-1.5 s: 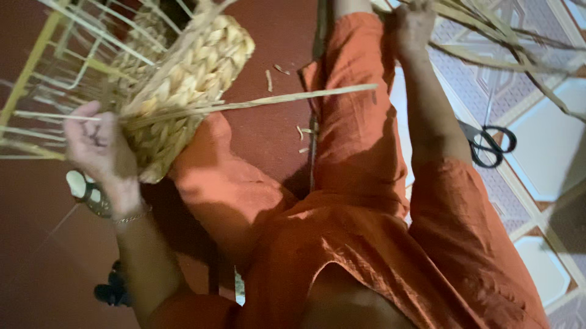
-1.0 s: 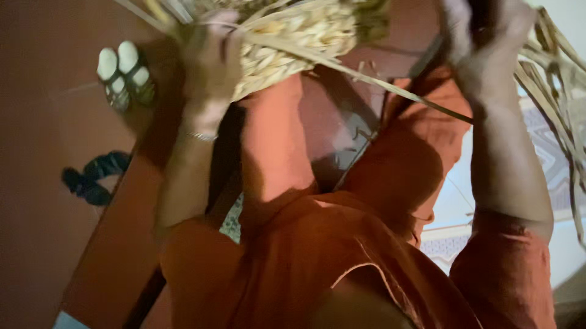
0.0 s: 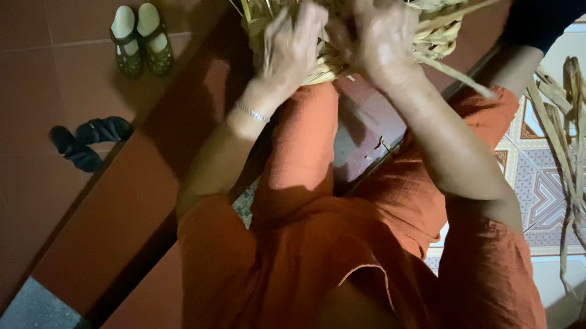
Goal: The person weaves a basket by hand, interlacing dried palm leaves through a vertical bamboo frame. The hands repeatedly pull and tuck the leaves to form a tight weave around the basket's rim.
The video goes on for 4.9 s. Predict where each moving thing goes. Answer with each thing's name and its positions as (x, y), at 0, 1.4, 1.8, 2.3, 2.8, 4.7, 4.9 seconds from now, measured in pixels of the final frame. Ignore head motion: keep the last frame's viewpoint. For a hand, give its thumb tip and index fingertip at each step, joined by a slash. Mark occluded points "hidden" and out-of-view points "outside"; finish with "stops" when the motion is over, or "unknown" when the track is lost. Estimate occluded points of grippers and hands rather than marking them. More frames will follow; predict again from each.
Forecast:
woven basket with bamboo frame: (343, 38) (338, 48) (354, 34) (355, 32) (348, 40) (346, 40) (338, 42)
dried palm leaf strip: (453, 15) (491, 50) (489, 54) (488, 61) (486, 67) (512, 29) (383, 11)
left hand: (321, 20)/(319, 13) (339, 39)/outside (340, 17)/outside (340, 14)/(335, 6) outside (359, 23)/(343, 20) (267, 10)/outside
right hand: (339, 22)/(356, 6) (387, 16)/(381, 2) unknown

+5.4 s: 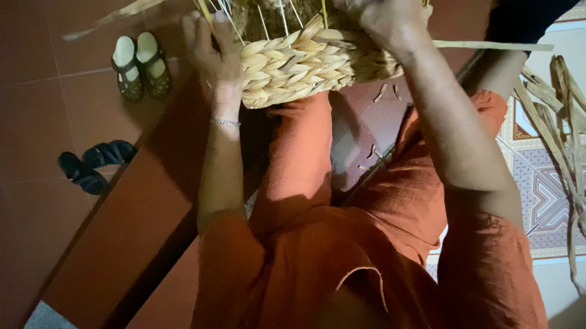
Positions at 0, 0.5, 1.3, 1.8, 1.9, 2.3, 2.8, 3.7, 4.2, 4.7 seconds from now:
woven basket with bamboo frame: (311, 53) (313, 55) (304, 59) (305, 62) (306, 62) (317, 59) (310, 60) (312, 64) (312, 66) (294, 54)
dried palm leaf strip: (133, 11) (221, 12) (371, 15) (390, 60) (386, 59) (421, 50) (444, 93) (494, 56) (495, 37) (403, 46)
left hand: (220, 17)/(218, 22) (221, 25)/(226, 33) (215, 24)/(217, 36) (212, 27)/(207, 16) (214, 27)/(207, 17) (300, 24)/(301, 12) unknown
right hand: outside/(355, 6) (372, 1)/outside (395, 14)/(385, 33) (460, 38)/(432, 48) (464, 40)/(436, 56) (487, 63)/(473, 65) (363, 71)/(356, 49) (373, 57)/(379, 46) (355, 44)/(352, 28) (384, 41)/(382, 39)

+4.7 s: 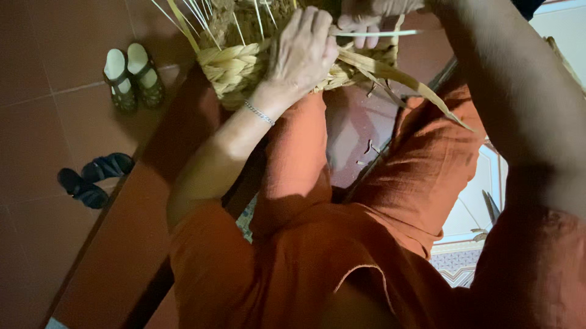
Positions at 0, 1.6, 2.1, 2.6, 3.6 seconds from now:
woven basket with bamboo frame: (275, 50) (290, 53) (291, 36) (280, 44) (291, 61)
dried palm leaf strip: (385, 33) (374, 53) (375, 43) (375, 36) hidden
dried palm leaf strip: hidden hidden hidden (513, 97) (461, 26)
left hand: (330, 34)/(326, 21) (285, 46)/(290, 28) (269, 40)/(267, 26) (289, 42)/(290, 35) (337, 55)/(335, 53)

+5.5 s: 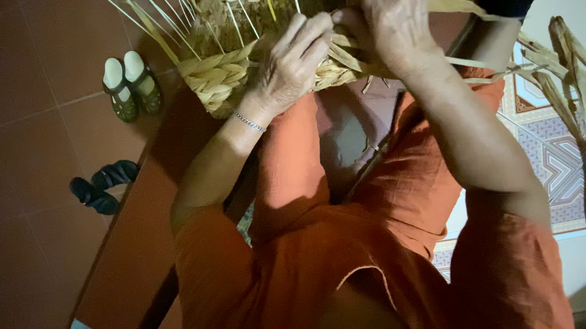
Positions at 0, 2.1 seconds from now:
left hand: (318, 40)/(321, 35) (330, 20)/(328, 19)

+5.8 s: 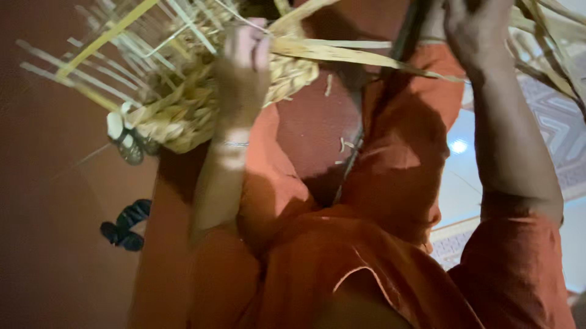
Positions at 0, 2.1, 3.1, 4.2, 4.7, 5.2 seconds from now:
woven basket with bamboo frame: (201, 73) (211, 66) (210, 64) (186, 76) (187, 94) (318, 57)
dried palm leaf strip: (522, 20) hidden outside (243, 46) (221, 97) (299, 67)
left hand: (261, 41)/(258, 29) outside outside/(283, 5) (128, 112)/(138, 121) (115, 154)/(126, 163) (179, 83)/(178, 92)

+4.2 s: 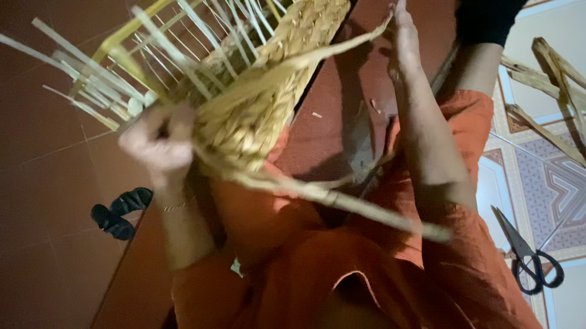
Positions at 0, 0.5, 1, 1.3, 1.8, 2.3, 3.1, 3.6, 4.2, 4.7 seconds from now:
woven basket with bamboo frame: (229, 82) (227, 99) (357, 88) (392, 97) (408, 81) (398, 98) (408, 94) (407, 99) (412, 97) (413, 100)
dried palm leaf strip: (293, 66) (259, 107) (338, 94) (336, 107) (317, 84) (349, 167) (318, 101) (301, 102) (309, 89) (412, 102)
left hand: (175, 107)/(180, 117) (150, 143)/(156, 154) (224, 88)/(220, 96) (246, 90)/(235, 105) (272, 73)/(265, 79) (272, 73)/(273, 88) (289, 127)/(265, 91) (281, 112)/(260, 79) (291, 99)/(285, 89) (283, 103)/(277, 100)

